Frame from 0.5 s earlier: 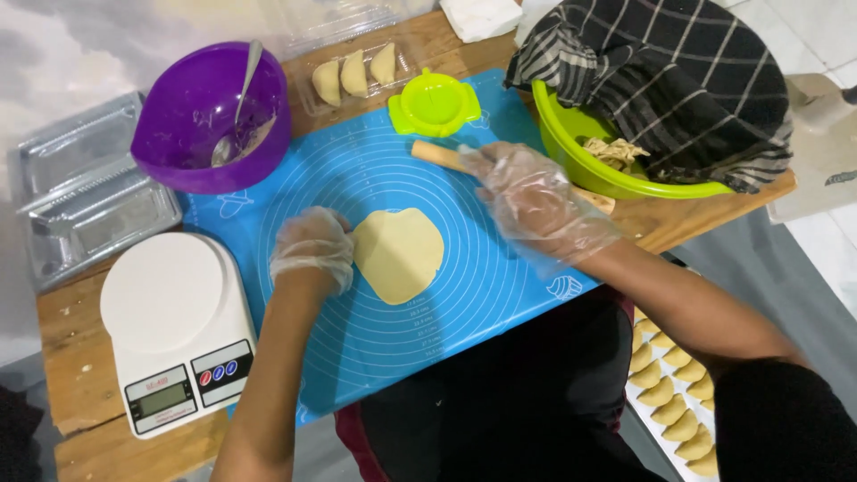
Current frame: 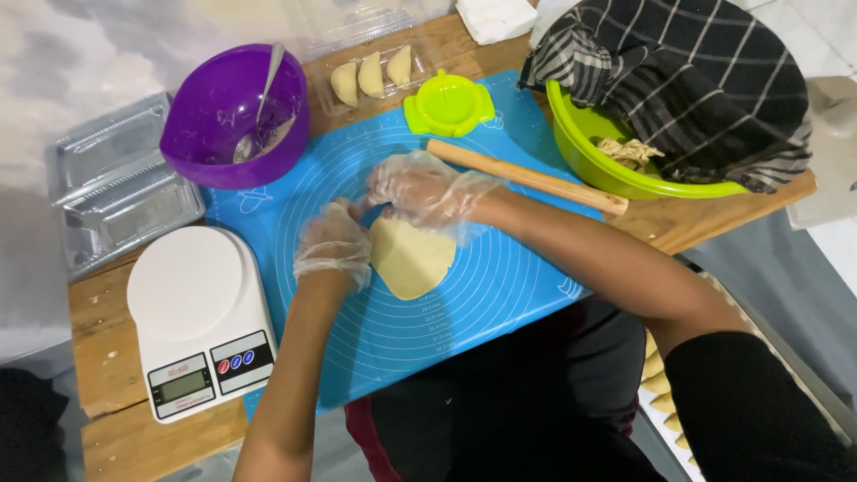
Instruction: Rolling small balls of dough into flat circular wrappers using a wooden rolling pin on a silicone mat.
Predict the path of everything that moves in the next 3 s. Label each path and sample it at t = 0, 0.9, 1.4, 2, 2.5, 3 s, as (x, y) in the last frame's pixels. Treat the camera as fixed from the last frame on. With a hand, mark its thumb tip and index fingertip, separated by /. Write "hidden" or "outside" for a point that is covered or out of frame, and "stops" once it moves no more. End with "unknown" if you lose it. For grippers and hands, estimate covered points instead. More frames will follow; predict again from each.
left hand: (361, 231)/(358, 223) (406, 281)/(393, 274) (386, 269)/(388, 257) (380, 234)/(374, 246) (388, 236)/(383, 237) (423, 313)/(409, 262)
right hand: (379, 212)/(364, 201) (390, 232)/(390, 222) (416, 230)/(410, 217) (423, 217)/(420, 202) (422, 210)/(417, 196) (493, 182)/(489, 153)

